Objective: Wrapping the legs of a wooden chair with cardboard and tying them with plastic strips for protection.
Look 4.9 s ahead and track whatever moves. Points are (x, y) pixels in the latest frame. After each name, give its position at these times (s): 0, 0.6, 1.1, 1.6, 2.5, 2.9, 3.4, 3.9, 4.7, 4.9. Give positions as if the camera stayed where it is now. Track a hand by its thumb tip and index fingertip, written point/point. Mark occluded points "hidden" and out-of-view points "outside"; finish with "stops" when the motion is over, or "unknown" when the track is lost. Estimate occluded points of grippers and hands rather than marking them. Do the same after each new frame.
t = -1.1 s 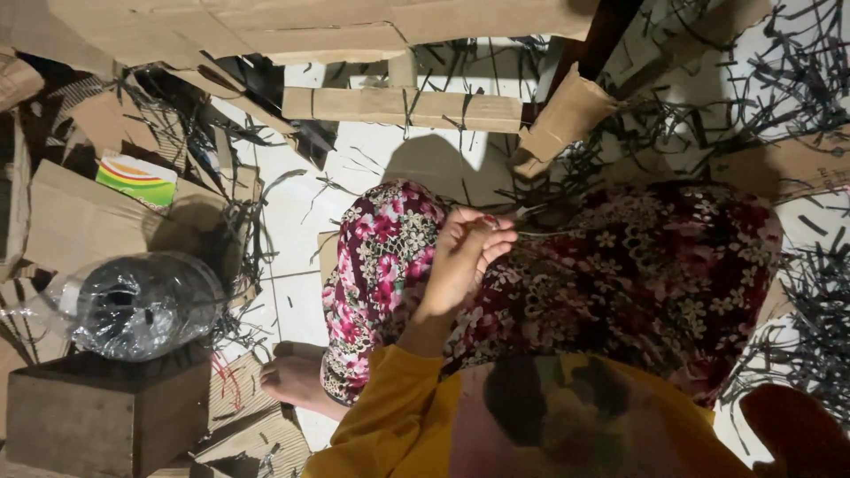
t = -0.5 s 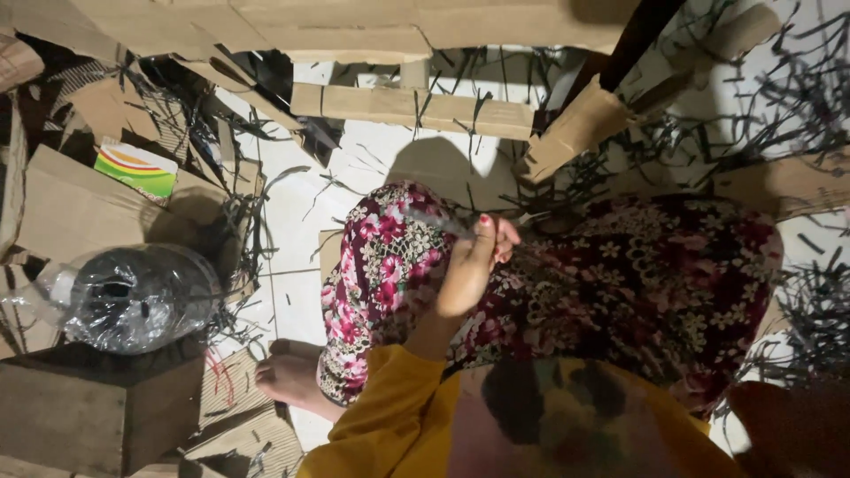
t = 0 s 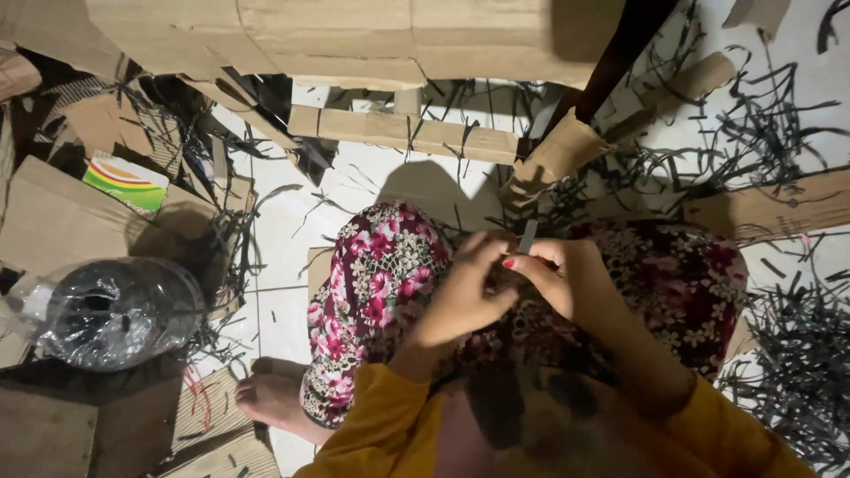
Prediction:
thin black plastic strip: (526, 242) (519, 254) (523, 249) (524, 248) (524, 259) (524, 260) (523, 252) (522, 256) stops
left hand: (514, 280)/(521, 260) (511, 234)/(517, 231) (514, 233)/(523, 233) (524, 250)/(522, 240) (515, 257)/(519, 235) (512, 253)/(519, 230) (512, 247)/(516, 238) (520, 250)/(516, 239) stops
right hand: (517, 259)/(527, 274) (525, 249)/(526, 236) (527, 232)/(528, 224) (526, 236)/(529, 237) (525, 240)/(515, 232) (521, 236)/(516, 230) (525, 239)/(530, 234) (524, 245)/(529, 240) (529, 249)/(530, 248) (530, 249)/(531, 247)

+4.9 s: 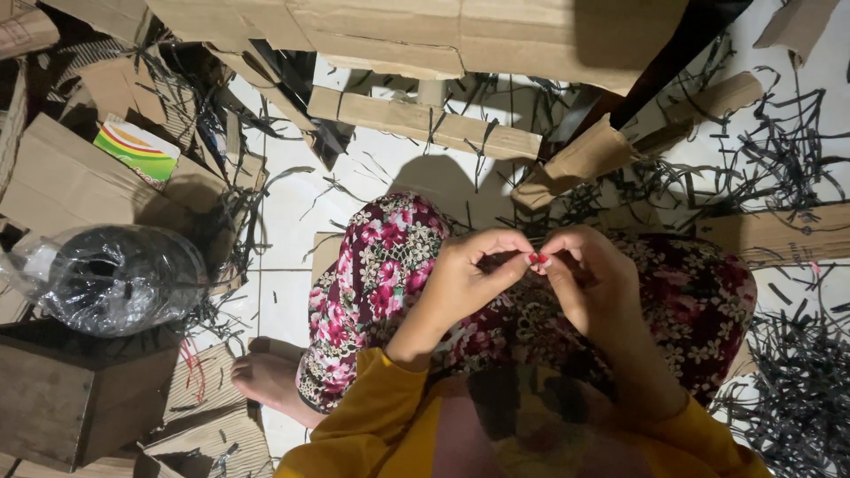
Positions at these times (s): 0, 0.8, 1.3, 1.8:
thin black plastic strip: (539, 264) (524, 260) (530, 251) (556, 246)
left hand: (535, 260)/(534, 248) (443, 203)/(449, 196) (474, 223)/(474, 217) (550, 242)/(556, 240)
right hand: (547, 254)/(549, 251) (591, 242)/(600, 240) (602, 219)/(604, 224) (567, 238)/(560, 235)

